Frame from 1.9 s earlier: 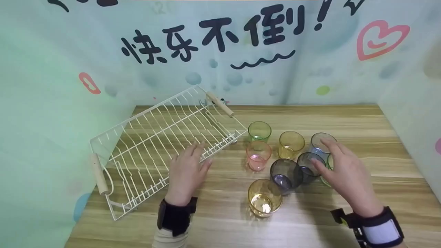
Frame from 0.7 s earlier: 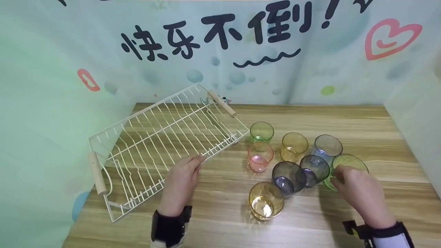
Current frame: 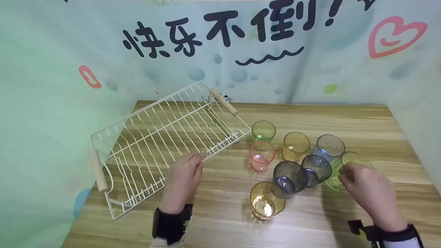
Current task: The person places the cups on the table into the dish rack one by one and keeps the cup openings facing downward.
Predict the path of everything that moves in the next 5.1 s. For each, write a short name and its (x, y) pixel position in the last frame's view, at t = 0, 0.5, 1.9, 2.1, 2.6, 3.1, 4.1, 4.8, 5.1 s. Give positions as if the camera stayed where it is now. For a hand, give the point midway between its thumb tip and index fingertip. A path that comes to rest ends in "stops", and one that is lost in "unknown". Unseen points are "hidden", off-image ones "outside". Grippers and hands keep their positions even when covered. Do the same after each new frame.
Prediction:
large green cup: (349, 170) (358, 166) (330, 152) (327, 151) (311, 152) (298, 154) (276, 162) (272, 162) (266, 161)
left hand: (205, 154) (203, 152) (224, 147) (229, 148) (240, 150) (251, 155) (261, 155) (257, 151) (253, 149)
right hand: (339, 171) (350, 166) (335, 154) (332, 154) (319, 156) (305, 160) (284, 168) (281, 169) (278, 170)

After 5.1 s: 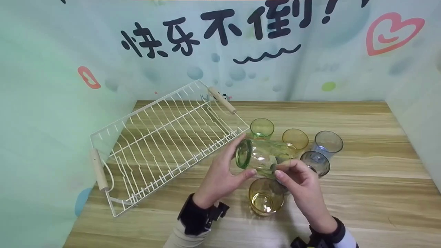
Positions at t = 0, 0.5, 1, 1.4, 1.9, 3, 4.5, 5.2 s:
large green cup: (263, 157) (254, 151) (232, 142) (211, 134) (188, 131) (152, 130) (124, 143) (124, 143)
left hand: (250, 146) (245, 138) (225, 129) (205, 123) (184, 120) (147, 120) (119, 131) (118, 130)
right hand: (275, 166) (276, 170) (279, 169) (277, 174) (279, 176) (282, 184) stops

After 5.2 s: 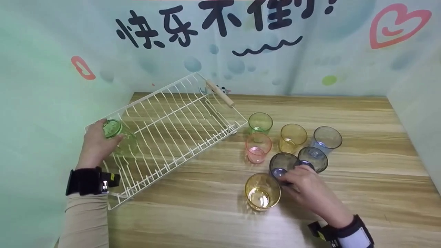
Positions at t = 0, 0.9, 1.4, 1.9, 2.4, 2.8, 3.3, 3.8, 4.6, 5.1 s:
large dark gray cup: (284, 168) (284, 165) (282, 160) (280, 156) (277, 154) (273, 154) (267, 158) (265, 157) stops
left hand: (113, 123) (120, 117) (144, 118) (173, 129) (205, 140) (221, 141) (236, 142) (240, 147) (249, 147) (246, 145)
right hand: (278, 180) (279, 175) (280, 169) (280, 166) (281, 165) (280, 165) (277, 169) (276, 169) (274, 168) (272, 169)

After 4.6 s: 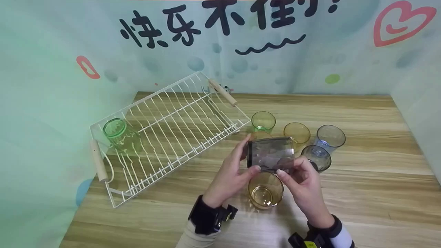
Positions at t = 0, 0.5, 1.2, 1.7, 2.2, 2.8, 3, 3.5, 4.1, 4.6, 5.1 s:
large dark gray cup: (271, 154) (267, 154) (260, 151) (250, 147) (231, 134) (207, 122) (196, 117) (174, 111) (160, 115) (154, 117) (153, 120)
large amber cup: (265, 191) (265, 191) (265, 191) (265, 191) (265, 191) (265, 191) (265, 191) (265, 191) (265, 191) (264, 189) (265, 180)
left hand: (253, 144) (251, 141) (246, 137) (238, 132) (221, 118) (201, 107) (192, 103) (169, 97) (155, 102) (150, 104) (147, 106)
right hand: (279, 165) (276, 165) (270, 165) (269, 168) (262, 169) (262, 168) (263, 169) (263, 171) (264, 173) (268, 171) (271, 164)

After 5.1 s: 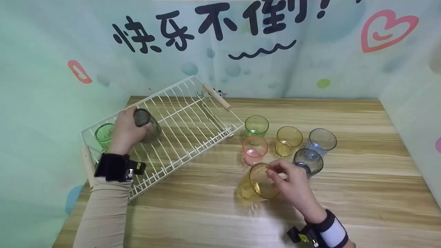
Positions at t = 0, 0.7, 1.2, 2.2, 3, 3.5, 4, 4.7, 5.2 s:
large amber cup: (260, 183) (262, 176) (263, 175) (268, 170) (266, 169) (266, 171) (264, 171) (258, 168) (250, 162)
left hand: (141, 111) (139, 110) (138, 110) (215, 121) (250, 160) (248, 158) (246, 158) (238, 151) (233, 145)
right hand: (266, 166) (273, 160) (274, 162) (280, 157) (275, 159) (272, 157) (270, 159) (264, 158) (269, 162)

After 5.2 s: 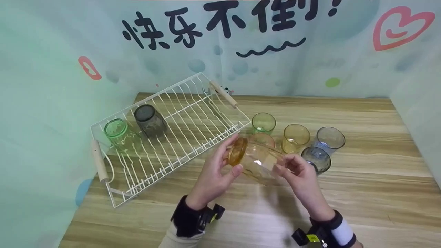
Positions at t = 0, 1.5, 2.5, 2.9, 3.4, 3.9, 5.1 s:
large amber cup: (256, 160) (213, 118) (198, 102) (191, 102) (184, 103) (180, 105) (179, 106)
left hand: (240, 143) (210, 104) (193, 90) (188, 90) (182, 92) (177, 92) (177, 92)
right hand: (276, 160) (300, 157) (300, 159) (300, 160) (300, 159) (300, 161) (298, 164)

